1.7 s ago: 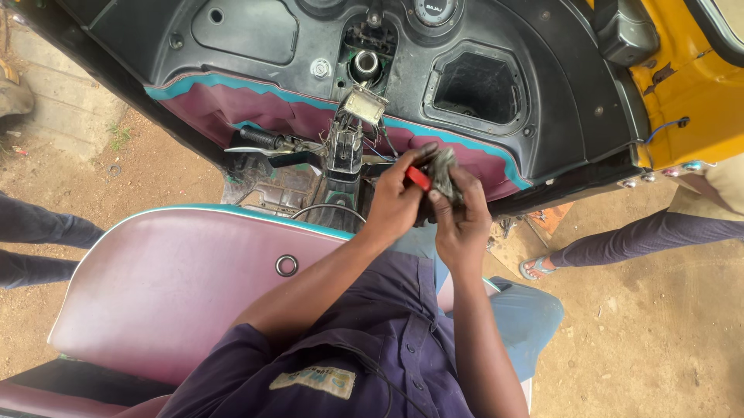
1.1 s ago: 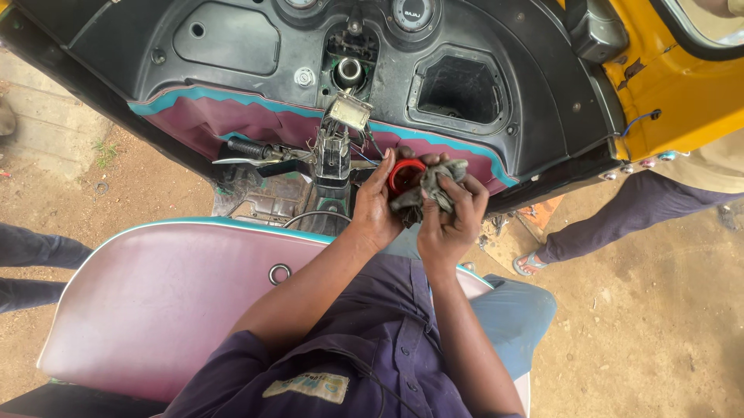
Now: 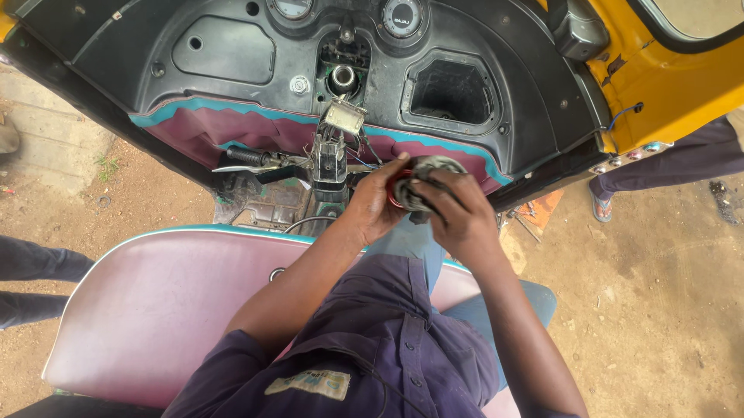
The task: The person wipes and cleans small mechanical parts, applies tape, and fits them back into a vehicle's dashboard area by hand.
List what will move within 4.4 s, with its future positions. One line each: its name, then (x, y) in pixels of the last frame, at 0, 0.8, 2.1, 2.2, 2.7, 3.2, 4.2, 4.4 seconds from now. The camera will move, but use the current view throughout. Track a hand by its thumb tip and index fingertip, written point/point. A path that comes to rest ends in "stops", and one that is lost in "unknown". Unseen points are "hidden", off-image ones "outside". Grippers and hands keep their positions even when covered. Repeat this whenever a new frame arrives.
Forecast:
grey-green cleaning rag: (428, 183) (430, 245) (393, 216) (382, 216) (389, 187) (418, 161) (415, 219) (417, 206)
red plastic ring: (396, 189) (363, 188) (264, 273) stops
dark steel bearing ring: hidden hidden (468, 87) (468, 87) (463, 107) (457, 131) hidden hidden
left hand: (400, 157)/(419, 165) (331, 143)/(376, 132) (378, 205)/(395, 205) (366, 206)/(383, 206) (392, 190)/(391, 183) (421, 175)/(407, 153) (422, 220)/(420, 209) (422, 209)/(424, 198)
right hand: (437, 207)/(420, 186) (438, 212)/(428, 200) (462, 127)/(465, 126) (470, 105)/(473, 100) (438, 122)/(450, 114) (446, 143)/(453, 142) (426, 232)/(424, 218) (439, 217)/(441, 220)

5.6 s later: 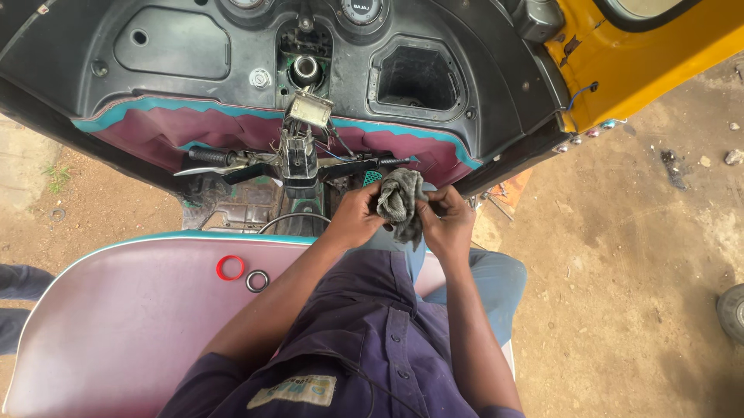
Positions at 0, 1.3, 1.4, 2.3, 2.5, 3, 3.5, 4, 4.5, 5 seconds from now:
grey-green cleaning rag: (401, 201) (401, 196) (399, 196) (423, 193) (415, 200) (424, 199) (406, 234) (432, 196) (423, 215) (406, 235)
dark steel bearing ring: hidden hidden hidden hidden (417, 199) (395, 194) (419, 215) (418, 202) (414, 213) (364, 218)
left hand: (393, 216)/(398, 196) (396, 204)/(398, 193) (396, 206)/(397, 195) (402, 221)/(406, 172) (412, 228)/(421, 178) (397, 215)/(393, 182) (403, 236)/(421, 215) (418, 217)/(421, 196) (411, 236)/(411, 207) (395, 227)/(419, 209)
right hand: (419, 198)/(426, 199) (420, 198)/(418, 198) (414, 207)/(414, 195) (430, 195)/(431, 176) (424, 193)/(424, 177) (451, 199)/(442, 196) (411, 211)/(417, 206) (430, 206)/(438, 217) (420, 212)/(435, 216) (430, 218)/(421, 203)

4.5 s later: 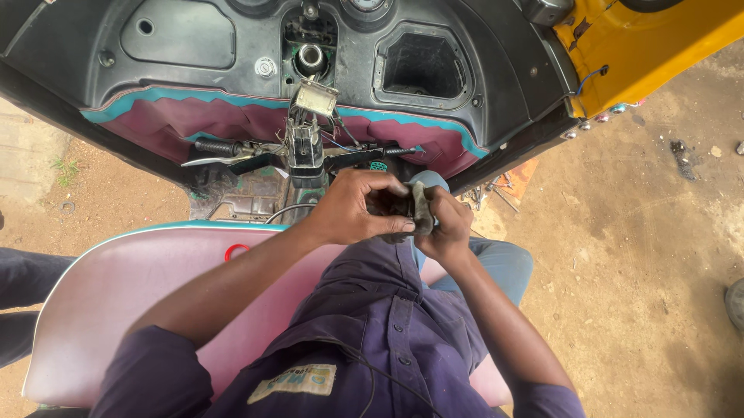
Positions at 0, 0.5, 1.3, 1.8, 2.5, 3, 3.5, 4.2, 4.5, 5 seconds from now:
grey-green cleaning rag: (420, 209) (402, 230) (410, 220) (499, 193) (327, 213) (335, 197) (368, 162) (383, 221) (385, 202) (386, 203)
dark steel bearing ring: (409, 207) (362, 212) (309, 217) (230, 233) (203, 275) stops
dark steel bearing ring: hidden hidden hidden hidden (413, 83) (416, 100) (419, 120) (397, 204) hidden hidden
left hand: (407, 230)/(406, 201) (391, 222)/(415, 203) (317, 242)/(318, 220) (249, 260)/(247, 235) (321, 196)/(335, 190) (322, 188)/(340, 185) (363, 152)/(375, 146) (407, 200)/(410, 201) (395, 202)/(393, 190) (386, 204)/(384, 194)
right hand: (416, 207)/(432, 211) (427, 213)/(418, 198) (447, 220)/(442, 203) (516, 190)/(515, 171) (430, 85)/(432, 76) (420, 103)/(428, 97) (430, 128)/(428, 120) (412, 221)/(399, 198) (413, 221)/(409, 189) (392, 219)/(403, 189)

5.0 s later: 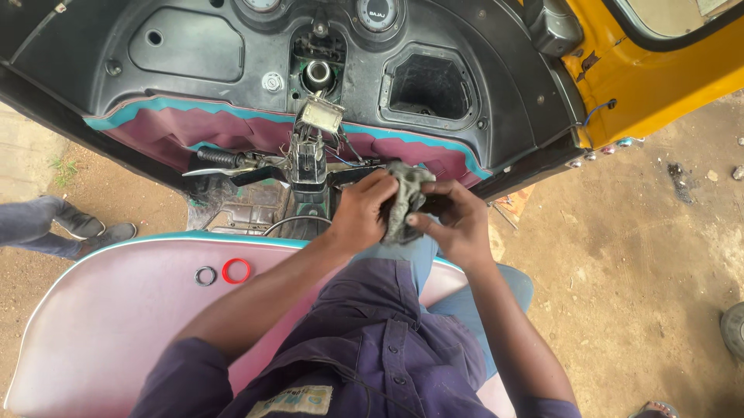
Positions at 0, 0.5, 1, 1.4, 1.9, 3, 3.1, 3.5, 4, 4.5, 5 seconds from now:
grey-green cleaning rag: (403, 202) (405, 196) (388, 214) (389, 206) (401, 195) (406, 200) (406, 203) (408, 197) (391, 200) (408, 211) (402, 204)
left hand: (404, 203)/(403, 192) (391, 200)/(403, 176) (379, 174)/(385, 190) (382, 177)/(380, 197) (394, 200)/(392, 198) (401, 199)/(397, 190) (402, 195)/(395, 199) (401, 200)/(399, 186) (385, 180)/(391, 190) (402, 197)/(397, 189) (392, 200)/(397, 181)
right hand: (409, 218)/(421, 188) (410, 212)/(430, 169) (401, 214)/(399, 211) (387, 211)/(399, 192) (416, 187)/(413, 180) (415, 197)/(422, 192) (415, 195)/(421, 196) (422, 189)/(425, 180) (407, 187)/(413, 197) (414, 200)/(418, 193) (415, 204)/(418, 179)

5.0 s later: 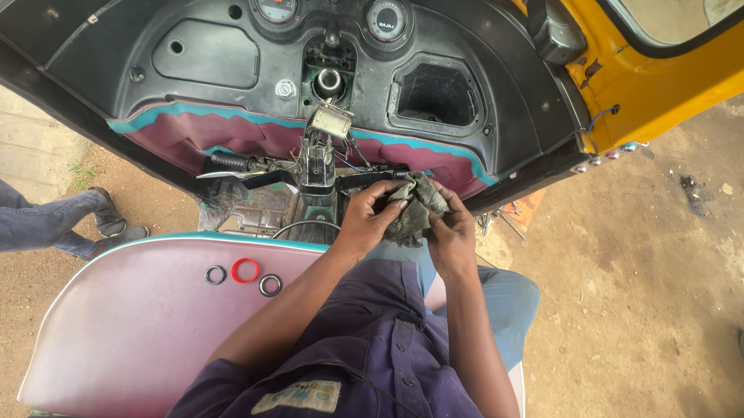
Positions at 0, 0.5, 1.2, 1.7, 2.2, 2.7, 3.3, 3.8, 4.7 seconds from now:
grey-green cleaning rag: (414, 209) (416, 219) (407, 213) (424, 209) (420, 204) (414, 237) (453, 204) (445, 267) (462, 239)
dark steel bearing ring: hidden hidden hidden hidden (402, 193) (418, 211) (426, 215) (420, 216) (408, 216)
left hand: (404, 205)/(410, 187) (409, 200)/(409, 193) (401, 189)/(389, 206) (404, 223)/(398, 181) (411, 219)/(401, 170) (404, 218)/(426, 197) (428, 231)/(431, 219) (419, 236)/(441, 216) (399, 234)/(413, 201)
right hand: (427, 210)/(430, 185) (423, 203)/(422, 203) (408, 214)/(413, 197) (446, 191)/(448, 194) (457, 189)/(432, 181) (422, 208)/(425, 197) (436, 214)/(443, 218) (446, 221)/(440, 213) (481, 230)/(480, 213)

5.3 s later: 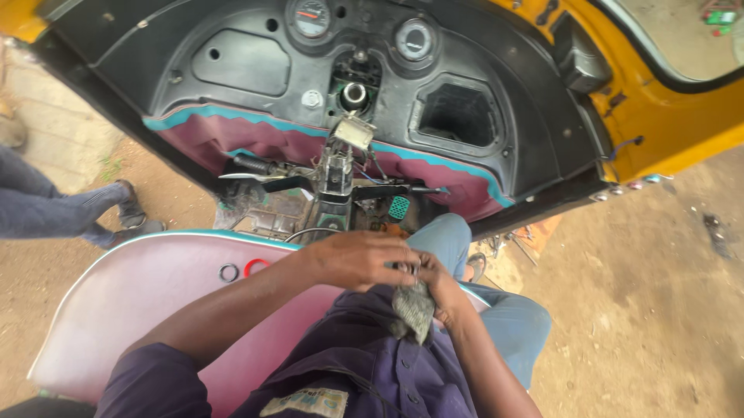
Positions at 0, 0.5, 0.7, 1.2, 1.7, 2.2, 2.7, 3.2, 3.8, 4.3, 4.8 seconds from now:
grey-green cleaning rag: (413, 307) (407, 260) (387, 298) (422, 208) (397, 225) (394, 178) (396, 175) (407, 200) (374, 195) (379, 205) (380, 218)
dark steel bearing ring: (407, 267) (392, 261) (367, 262) (221, 282) (225, 289) (225, 289) (225, 289) (225, 289) (225, 289) (225, 289) hidden
small black metal ring: hidden hidden hidden (452, 124) (452, 124) (463, 142) (477, 165) hidden hidden hidden hidden
left hand: (384, 277)/(415, 281) (389, 282)/(392, 253) (352, 277)/(366, 253) (217, 287)/(227, 259) (380, 214)/(390, 207) (378, 176)/(387, 172) (392, 173)/(397, 169) (410, 185)/(412, 187) (374, 192)/(378, 189) (378, 215)/(377, 208) (382, 218)/(385, 217)
right hand: (407, 273)/(398, 259) (403, 259)/(406, 249) (385, 260)/(384, 255) (427, 210)/(431, 203) (431, 160)/(436, 154) (457, 141)/(459, 137) (472, 147)/(472, 148) (434, 201)/(427, 190) (383, 263)/(380, 255) (394, 213)/(399, 210) (393, 217)/(399, 225)

